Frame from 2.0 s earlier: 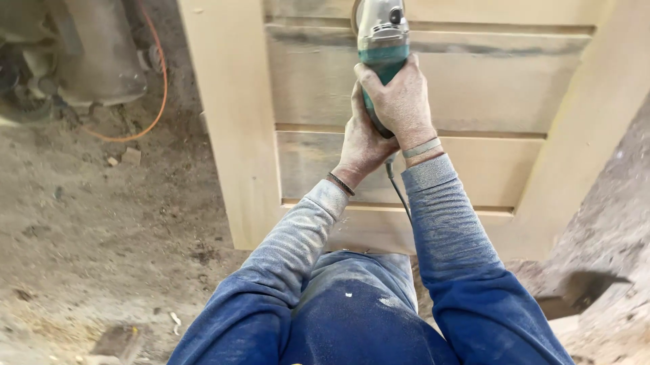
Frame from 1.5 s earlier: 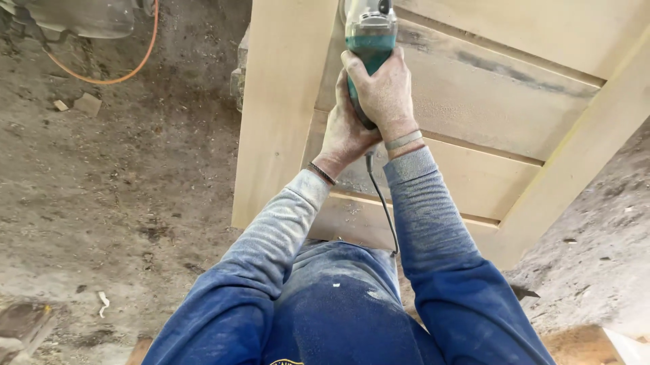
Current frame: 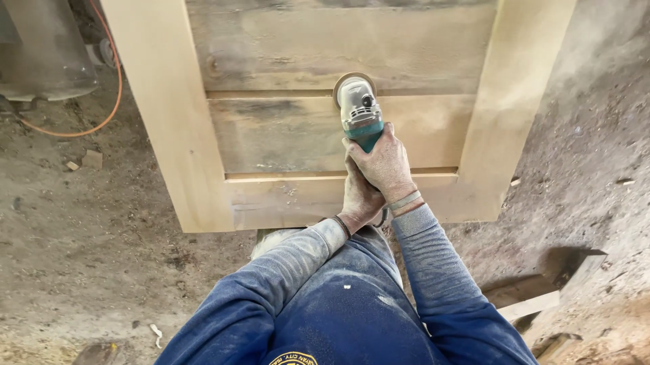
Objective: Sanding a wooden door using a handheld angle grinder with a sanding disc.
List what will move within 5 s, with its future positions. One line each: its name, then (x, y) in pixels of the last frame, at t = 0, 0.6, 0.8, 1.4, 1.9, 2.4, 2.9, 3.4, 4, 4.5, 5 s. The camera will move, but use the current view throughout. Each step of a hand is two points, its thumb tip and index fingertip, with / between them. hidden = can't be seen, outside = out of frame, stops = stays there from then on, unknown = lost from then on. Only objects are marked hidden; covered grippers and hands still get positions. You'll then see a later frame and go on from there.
teal and silver angle grinder: (364, 129) (463, 92) (479, 30) (457, 110) (374, 109) (267, 106) (339, 105) (420, 113) (430, 91) (319, 86) (304, 80)
left hand: (400, 181)/(354, 144) (458, 160)/(430, 97) (473, 110)/(448, 39) (449, 176)/(425, 114) (375, 176)/(347, 117) (310, 160)/(271, 129) (379, 157)/(337, 129) (440, 173)/(401, 130) (430, 162)/(400, 98) (349, 150)/(309, 109) (355, 133)/(308, 105)
right hand: (347, 142)/(379, 132) (443, 95)/(458, 98) (458, 31)/(473, 40) (436, 114)/(452, 118) (352, 117)/(376, 116) (250, 119)/(287, 106) (321, 122)/(358, 110) (402, 122)/(429, 121) (409, 95)/(426, 94) (299, 97)/(330, 91) (287, 99)/(325, 82)

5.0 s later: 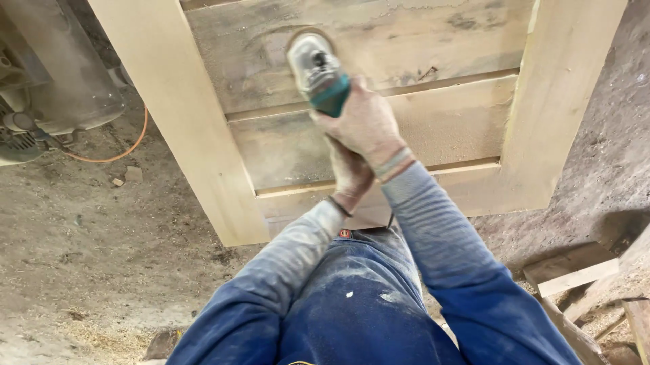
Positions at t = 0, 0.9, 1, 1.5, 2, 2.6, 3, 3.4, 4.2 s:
teal and silver angle grinder: (328, 92) (510, 62) (501, 60) (379, 72) (306, 67) (475, 51) (507, 27) (409, 43) (395, 41)
left hand: (387, 141)/(334, 116) (507, 146)/(471, 72) (496, 145)/(458, 72) (407, 146)/(360, 98) (372, 118)/(329, 96) (502, 129)/(451, 82) (500, 121)/(458, 44) (428, 127)/(387, 70) (443, 104)/(389, 70)
right hand: (313, 117)/(350, 90) (481, 71)/(500, 68) (472, 69)/(490, 66) (356, 89)/(385, 76) (302, 102)/(339, 63) (448, 76)/(486, 62) (471, 41)/(501, 36) (380, 63)/(417, 51) (375, 71)/(418, 43)

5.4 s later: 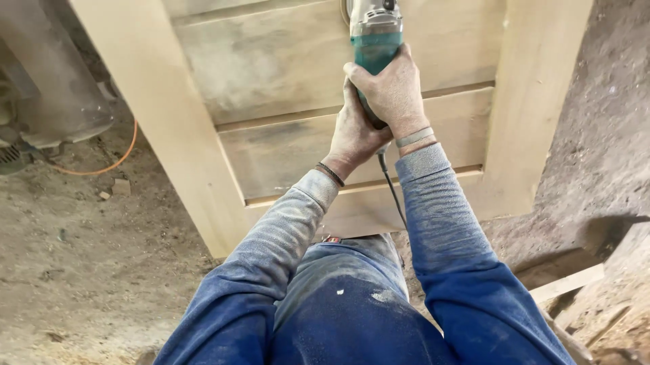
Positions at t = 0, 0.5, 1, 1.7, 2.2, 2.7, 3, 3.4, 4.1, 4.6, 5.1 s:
teal and silver angle grinder: (377, 43) (232, 81) (251, 80) (241, 97) (297, 100) (291, 108) (230, 117) (261, 123) (349, 112) (235, 113) (246, 154)
left hand: (407, 122)/(355, 68) (288, 144)/(228, 106) (300, 142)/(243, 102) (292, 155)/(239, 118) (339, 163)/(283, 119) (319, 172)/(271, 121) (285, 168)/(233, 140) (311, 176)/(258, 145) (361, 184)/(319, 124) (282, 171)/(226, 132) (295, 202)/(251, 174)
right hand: (352, 66)/(389, 49) (215, 106)/(254, 84) (234, 104)/(272, 81) (229, 118)/(263, 95) (276, 120)/(313, 99) (269, 121)/(303, 104) (212, 139)/(252, 120) (241, 145)/(280, 126) (325, 124)/(352, 112) (217, 133)/(255, 114) (229, 176)/(266, 157)

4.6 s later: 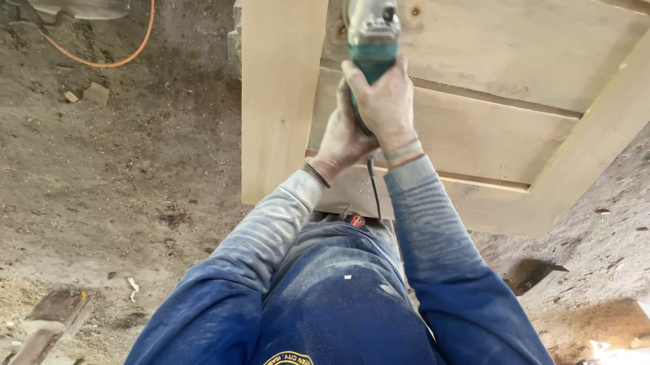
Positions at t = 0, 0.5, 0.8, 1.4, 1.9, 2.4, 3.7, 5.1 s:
teal and silver angle grinder: (373, 52) (354, 101) (406, 114) (443, 103) (389, 84) (443, 98) (430, 76) (566, 151)
left hand: (394, 131)/(347, 70) (385, 167)/(344, 125) (427, 181)/(386, 129) (443, 174)/(411, 108) (422, 152)/(373, 105) (468, 167)/(423, 114) (438, 153)/(404, 94) (547, 212)/(531, 148)
right hand: (349, 66)/(384, 61) (334, 118)/(372, 111) (382, 126)/(418, 120) (421, 111)/(439, 103) (368, 102)/(405, 92) (423, 111)/(455, 107) (407, 87)/(434, 84) (544, 151)/(556, 151)

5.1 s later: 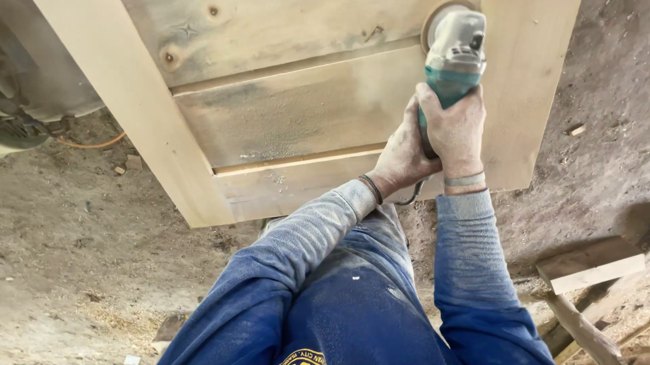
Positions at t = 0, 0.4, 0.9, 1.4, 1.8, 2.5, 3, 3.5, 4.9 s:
teal and silver angle grinder: (452, 78) (374, 108) (235, 131) (200, 143) (225, 178) (235, 181) (254, 185) (306, 180) (239, 183)
left hand: (454, 159)/(413, 89) (386, 180)/(349, 119) (272, 191)/(229, 146) (245, 197)/(202, 160) (270, 218)/(234, 194) (287, 217)/(248, 197) (309, 214)/(270, 198) (354, 216)/(315, 195) (297, 212)/(256, 197)
right hand: (420, 88)/(453, 81) (347, 120)/(381, 107) (217, 148)/(249, 131) (185, 162)/(219, 143) (209, 197)/(240, 179) (225, 204)/(250, 178) (243, 209)/(265, 183) (290, 202)/(316, 179) (226, 207)/(255, 181)

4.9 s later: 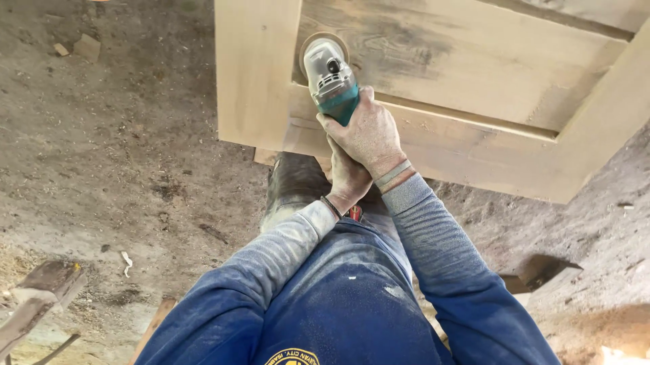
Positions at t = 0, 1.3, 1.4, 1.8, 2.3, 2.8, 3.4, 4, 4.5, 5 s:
teal and silver angle grinder: (337, 97) (475, 124) (455, 121) (368, 113) (403, 99) (471, 119) (342, 53) (406, 84) (504, 111) (406, 51)
left hand: (386, 154)/(338, 123) (460, 190)/(441, 128) (450, 190)/(424, 129) (398, 174)/(360, 132) (433, 163)/(393, 123) (472, 185)/(441, 133) (378, 128)/(337, 88) (434, 153)/(391, 114) (484, 179)/(464, 120) (407, 134)/(376, 78)
right hand: (321, 118)/(362, 100) (452, 126)/(474, 121) (431, 127)/(455, 120) (350, 126)/(385, 117) (383, 116)/(421, 108) (448, 124)/(471, 119) (323, 71)/(365, 62) (384, 100)/(425, 94) (479, 111)/(497, 111) (380, 58)/(413, 59)

